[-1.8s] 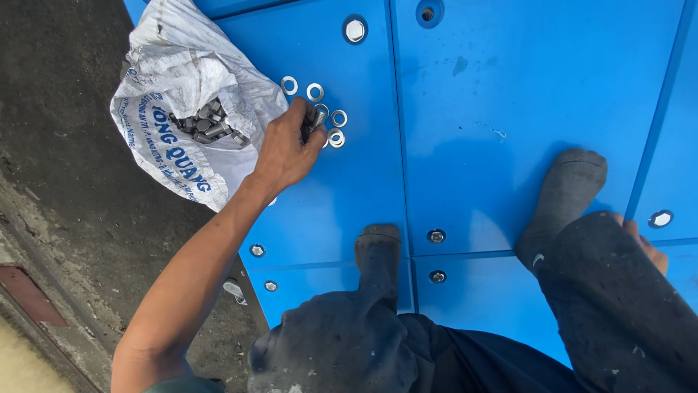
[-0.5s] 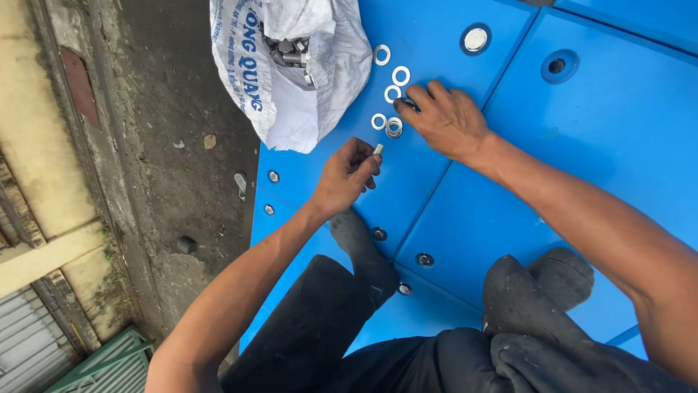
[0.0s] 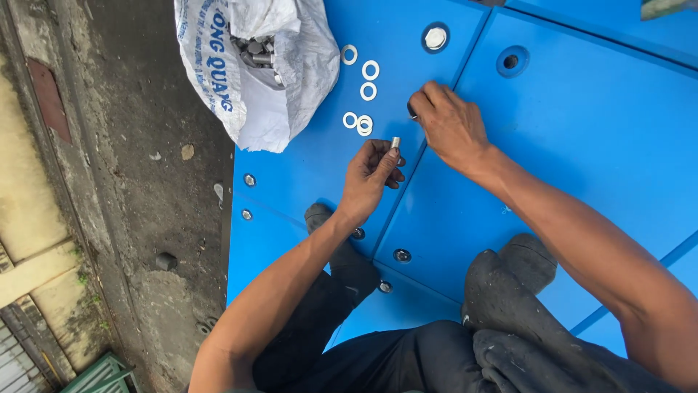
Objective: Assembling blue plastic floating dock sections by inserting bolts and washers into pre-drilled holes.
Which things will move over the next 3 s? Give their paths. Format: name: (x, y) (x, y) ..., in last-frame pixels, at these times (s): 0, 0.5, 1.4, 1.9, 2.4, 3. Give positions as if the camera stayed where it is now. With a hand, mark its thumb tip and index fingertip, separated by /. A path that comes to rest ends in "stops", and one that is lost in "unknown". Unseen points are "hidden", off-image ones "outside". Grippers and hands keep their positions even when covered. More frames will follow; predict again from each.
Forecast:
short steel hex bolt: (395, 146) (511, 167) outside outside outside hidden
flat steel washer: (412, 110) (516, 158) outside outside hidden hidden
left hand: (396, 151)/(397, 152) (509, 178)/(499, 174) (647, 189)/(689, 171) (656, 185)/outside (618, 171)/(648, 144) (487, 38)/(495, 18)
right hand: (422, 116)/(419, 107) (522, 171)/(516, 151) outside outside outside (693, 290)/outside

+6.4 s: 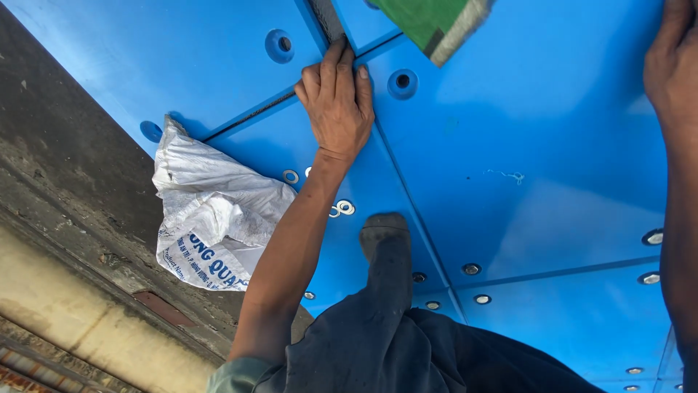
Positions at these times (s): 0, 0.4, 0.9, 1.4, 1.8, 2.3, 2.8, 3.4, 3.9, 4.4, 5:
short steel hex bolt: hidden hidden hidden outside (409, 149) (346, 181) stops
left hand: (362, 67)/(351, 50) (360, 57)/(356, 56) (313, 67)/(320, 52) (334, 68)/(343, 56) (334, 69)/(343, 62) (339, 73)/(349, 65) (358, 83)/(361, 70) (483, 282)/(498, 270) (478, 290)/(483, 275) (466, 310)/(467, 296) (467, 274)/(475, 269)
right hand: (676, 28)/(673, 15) outside (696, 29)/outside outside (409, 155)/(414, 132) (429, 179)/(413, 167) outside (658, 244)/(675, 241) (650, 247)/(676, 233) (661, 252)/(669, 239) (657, 253)/(676, 243)

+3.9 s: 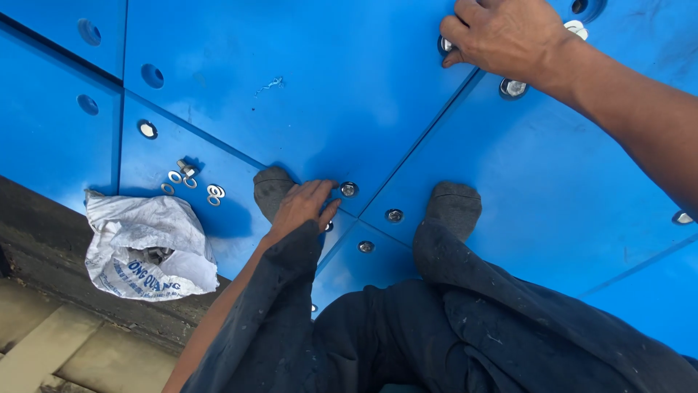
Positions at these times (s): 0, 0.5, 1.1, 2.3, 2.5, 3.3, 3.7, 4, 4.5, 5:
steel hex bolt: (447, 44) (449, 53) (454, 46) (453, 48) (461, 44) (437, 109) (417, 137) (442, 150) (565, 142) (544, 140)
flat steel washer: hidden hidden hidden hidden (454, 45) (412, 98) (414, 135) hidden hidden hidden
left hand: (337, 203)/(334, 186) (334, 227)/(327, 212) (348, 197)/(350, 188) (370, 149)/(371, 134) (402, 104)/(405, 84) (416, 99)/(412, 98) (410, 150)/(418, 123) (438, 188)/(443, 143) (359, 192)/(357, 176) (346, 197)/(350, 187)
right hand: (454, 58)/(461, 27) (460, 56)/(452, 38) (464, 59)/(463, 36) (455, 55)/(461, 36) (463, 55)/(470, 36) (440, 119)/(447, 102) (419, 150)/(431, 135) (440, 165)/(450, 141) (544, 141)/(564, 126) (511, 154)/(516, 142)

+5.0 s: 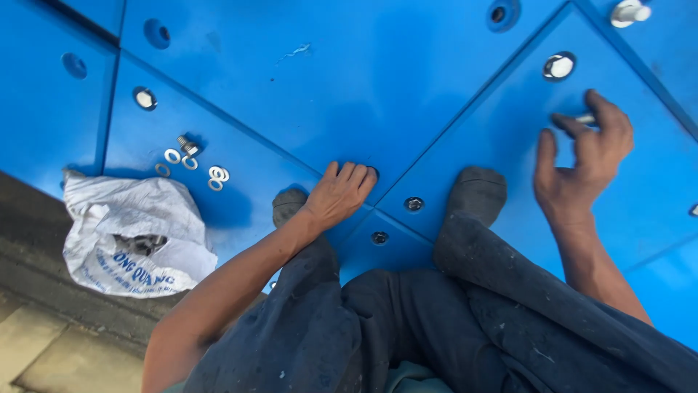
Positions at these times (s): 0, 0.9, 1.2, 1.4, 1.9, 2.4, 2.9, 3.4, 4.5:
steel hex bolt: (585, 119) (550, 117) (538, 128) stops
steel hex bolt: (372, 174) (372, 173) (376, 171) (378, 170) hidden hidden hidden (361, 183) (297, 214)
left hand: (364, 180)/(370, 170) (372, 183)/(358, 185) (358, 175)/(363, 168) (374, 174)/(364, 170) (375, 173)/(363, 174) (372, 173)/(363, 175) (374, 185)/(366, 175) (361, 199)/(353, 188) (287, 231)/(286, 227)
right hand: (549, 133)/(557, 120) (552, 130)/(560, 122) (552, 149)/(558, 136) (470, 158)/(473, 150) (426, 168)/(424, 158) (394, 195)/(390, 185) (391, 196)/(385, 184) (380, 196)/(372, 180) (299, 202)/(299, 195)

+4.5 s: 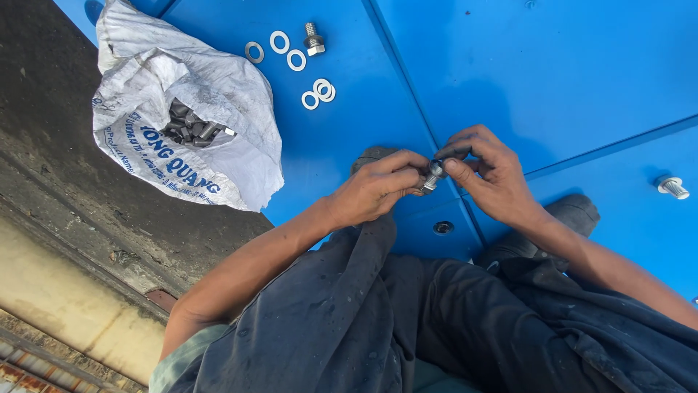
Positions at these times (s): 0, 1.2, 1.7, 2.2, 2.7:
steel hex bolt: (432, 177) hidden (331, 136) stops
blue plastic dock panel: (534, 49) (534, 49) (534, 49) (534, 49) outside
left hand: (415, 190)/(422, 187) (355, 97)/(354, 67) outside outside outside
right hand: (448, 165)/(444, 157) (462, 193)/(487, 175) (463, 199)/(478, 170) stops

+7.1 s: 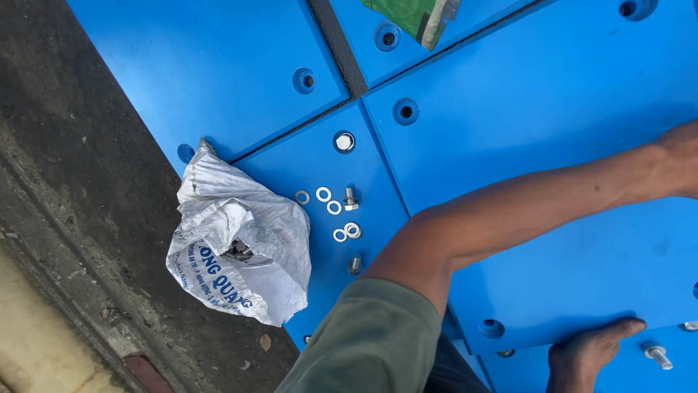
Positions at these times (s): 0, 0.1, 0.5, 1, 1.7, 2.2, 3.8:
blue plastic dock panel: (567, 164) (564, 158) (559, 167) (537, 174) (540, 156) (547, 163) (544, 191)
right hand: (642, 333)/(614, 309) (639, 323)/(612, 305) (600, 307)/(587, 311) (665, 330)/(662, 335) (672, 267)/(678, 269) (678, 290)/(687, 300) unknown

